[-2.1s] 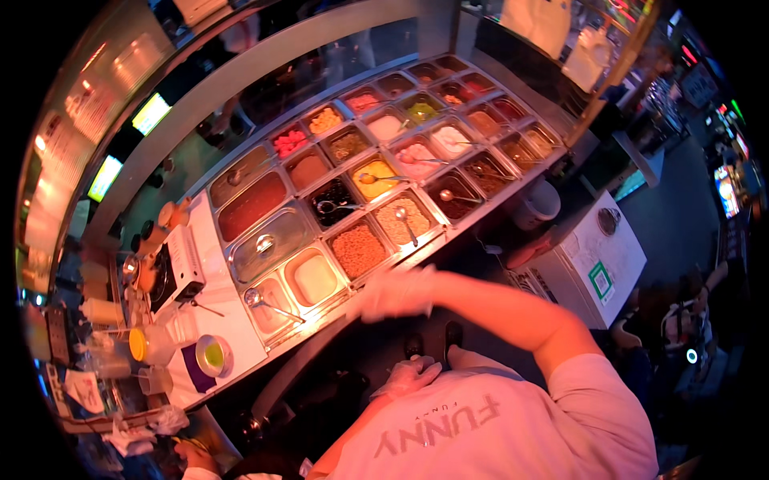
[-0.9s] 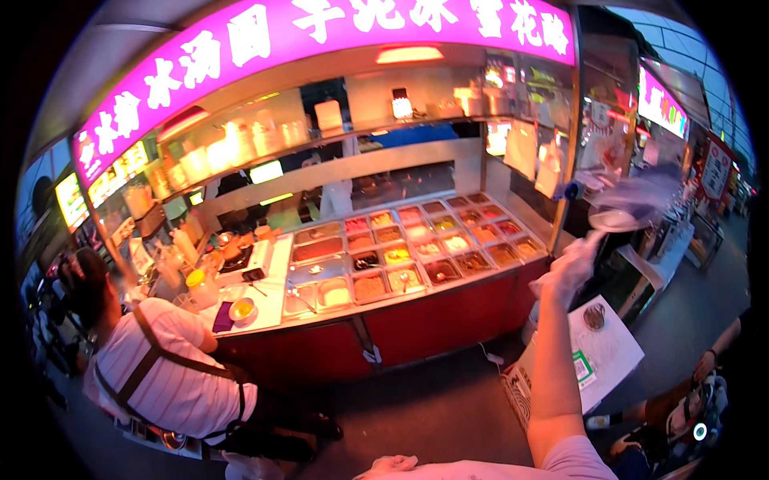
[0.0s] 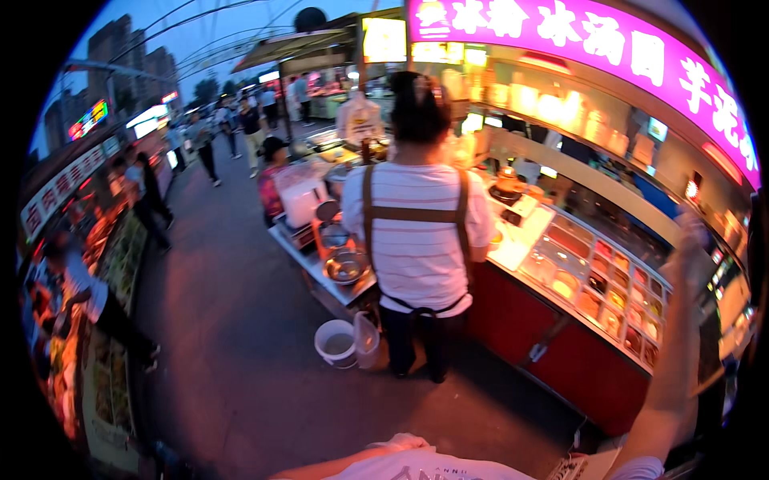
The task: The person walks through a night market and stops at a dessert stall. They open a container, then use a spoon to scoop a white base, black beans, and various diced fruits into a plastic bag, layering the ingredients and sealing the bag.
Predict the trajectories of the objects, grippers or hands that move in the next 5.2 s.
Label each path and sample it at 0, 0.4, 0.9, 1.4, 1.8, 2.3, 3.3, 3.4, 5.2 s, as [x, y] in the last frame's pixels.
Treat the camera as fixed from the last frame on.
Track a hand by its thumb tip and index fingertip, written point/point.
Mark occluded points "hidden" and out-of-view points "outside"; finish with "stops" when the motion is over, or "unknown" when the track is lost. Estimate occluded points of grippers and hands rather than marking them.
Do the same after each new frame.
round plastic hand fan: [604, 315] [534, 283] [536, 364] [497, 457] outside [469, 472] hidden hidden hidden
left hand: [433, 450]/[426, 454] [416, 452]/[412, 453] [414, 471]/[407, 469] outside outside outside unknown
right hand: [649, 212]/[655, 203] [575, 314]/[582, 306] [576, 380]/[576, 376] outside outside outside unknown

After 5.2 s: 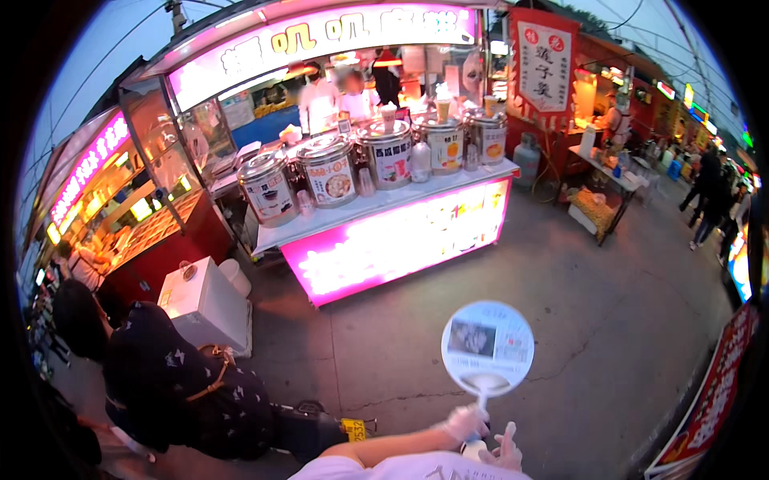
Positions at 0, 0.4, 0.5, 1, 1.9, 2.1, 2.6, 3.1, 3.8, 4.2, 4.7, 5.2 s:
round plastic hand fan: [487, 347] [369, 200] [272, 176] [480, 81] hidden hidden hidden hidden hidden hidden [391, 124] [340, 115]
red-edged white hanging banner: [543, 67] [543, 67] [543, 67] [543, 67] hidden hidden hidden hidden [405, 61] [396, 58] hidden hidden
left hand: [482, 425]/[482, 425] [354, 251]/[359, 252] [305, 196]/[309, 196] [480, 69]/[480, 71] [441, 138]/[435, 141] [495, 180]/[493, 185] [494, 154]/[493, 158] [473, 144]/[472, 147] [448, 124]/[448, 127] [442, 125]/[442, 127] [402, 121]/[402, 124] [354, 118]/[353, 120]
right hand: [490, 451]/[510, 429] [577, 369]/[579, 370] [595, 317]/[595, 322] [601, 193]/[602, 198] unknown

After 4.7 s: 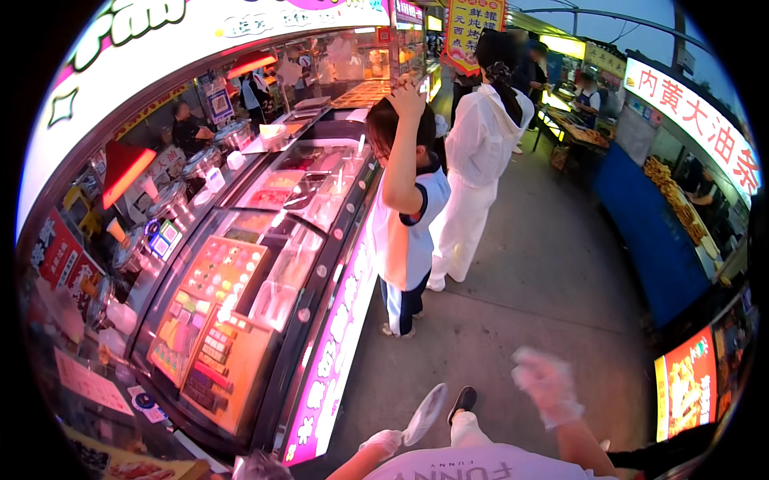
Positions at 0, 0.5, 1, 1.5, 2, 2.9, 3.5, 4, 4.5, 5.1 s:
round plastic hand fan: [425, 414] [539, 273] [562, 223] [523, 187] [457, 152] [364, 124] [380, 122] hidden hidden [298, 97]
left hand: [398, 443]/[401, 441] [513, 313]/[511, 314] [519, 236]/[519, 238] [507, 185]/[489, 190] [483, 172]/[476, 181] [432, 160]/[431, 171] [407, 148]/[402, 159] [399, 150]/[396, 163] [399, 150]/[395, 164] [366, 210]/[366, 227]
right hand: [523, 375]/[524, 362] [507, 301]/[506, 318] [556, 231]/[554, 231] [541, 202]/[542, 205] [489, 156]/[485, 157] [358, 101]/[349, 108] [348, 110]/[347, 114] [324, 111]/[323, 111] [311, 96]/[308, 96] [336, 102]/[329, 105]

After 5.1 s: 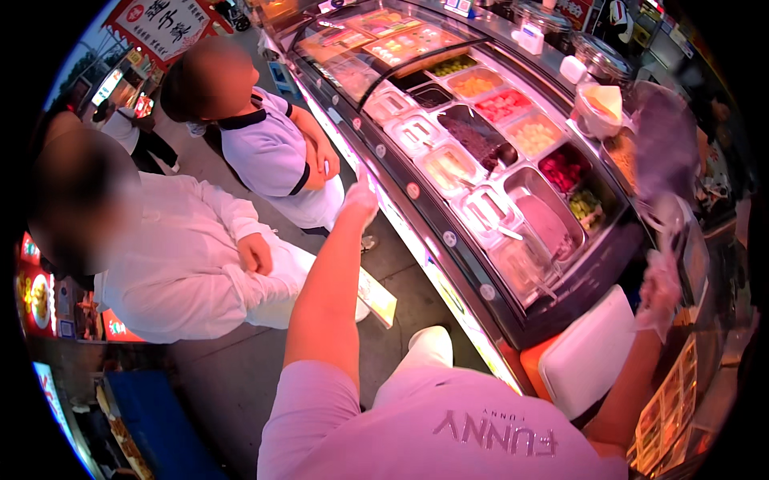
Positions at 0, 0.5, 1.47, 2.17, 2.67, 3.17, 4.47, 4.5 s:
round plastic hand fan: [663, 144] [533, 292] [647, 73] [652, 206] [631, 288] [646, 286] [635, 304] [635, 304]
left hand: [381, 191]/[365, 180] [330, 106]/[349, 130] [426, 272]/[430, 270] [406, 229]/[402, 239] [433, 300]/[424, 306] [434, 308]/[428, 306] [492, 343]/[480, 336] [491, 345]/[481, 339]
right hand: [656, 267]/[657, 250] [625, 284]/[622, 264] [600, 96]/[610, 91] [551, 313]/[544, 289] [633, 366]/[643, 349] [666, 333]/[668, 332] [603, 327]/[597, 329] [607, 328]/[600, 329]

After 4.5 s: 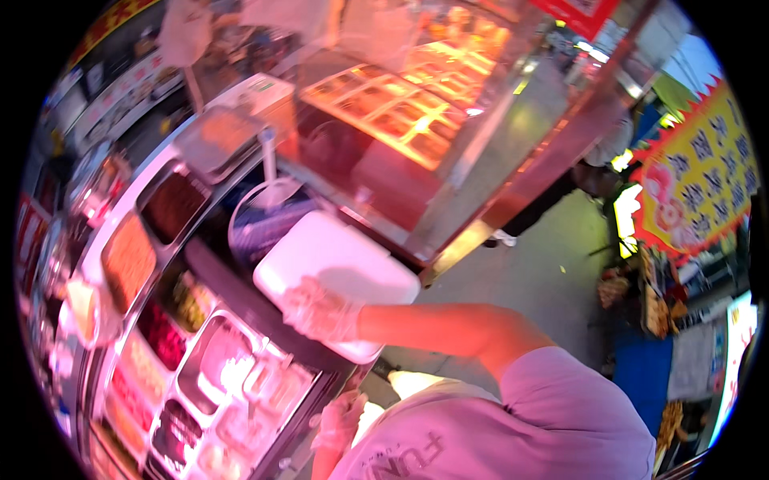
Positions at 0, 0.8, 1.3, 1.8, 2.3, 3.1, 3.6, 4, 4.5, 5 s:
white cooler box lid: [339, 280] [378, 208] stops
clear plastic bag of dough: hidden [350, 296] [377, 310] [351, 288] [373, 293] [347, 304] [361, 314] [348, 310] [356, 311] [364, 302]
left hand: [363, 399]/[360, 404] [369, 343]/[347, 321] [355, 279]/[349, 276] [370, 270]/[363, 271] [345, 285]/[331, 284] [382, 287]/[362, 264] [360, 311]/[340, 282] [381, 310]/[355, 282] [373, 296]/[353, 286] [366, 282]/[340, 276]
right hand: [301, 280]/[306, 296] [374, 284]/[376, 281] [376, 286]/[369, 284] [369, 277]/[359, 270] [373, 275]/[372, 278] [379, 252]/[367, 253] [371, 317]/[358, 301] [370, 297]/[361, 288] [379, 288]/[375, 280] [374, 310]/[358, 302]

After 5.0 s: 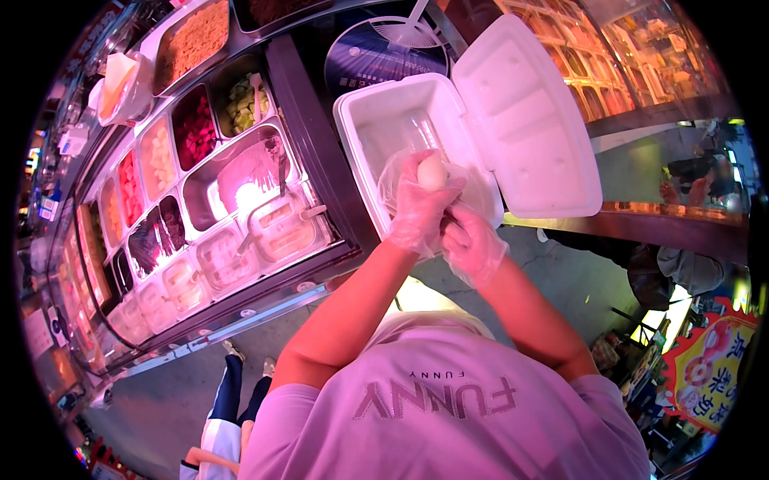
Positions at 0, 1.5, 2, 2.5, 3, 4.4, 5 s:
clear plastic bag of dough: [442, 198] [419, 193] [428, 192] [427, 194] [437, 192] hidden hidden
white dough ball: [433, 173] [472, 152] [558, 192] [605, 280] [578, 275] [179, 315] [182, 314]
left hand: [459, 180]/[434, 156] [453, 205]/[456, 188] [449, 222]/[453, 204] [402, 165]/[393, 150] [468, 211]/[459, 185] [172, 326]/[174, 307] [188, 332]/[179, 299]
right hand: [448, 213]/[436, 194] [452, 157]/[451, 159] [550, 193]/[521, 162] [618, 267]/[611, 210] [587, 268]/[578, 206] [162, 309]/[177, 302] [163, 252]/[168, 242]

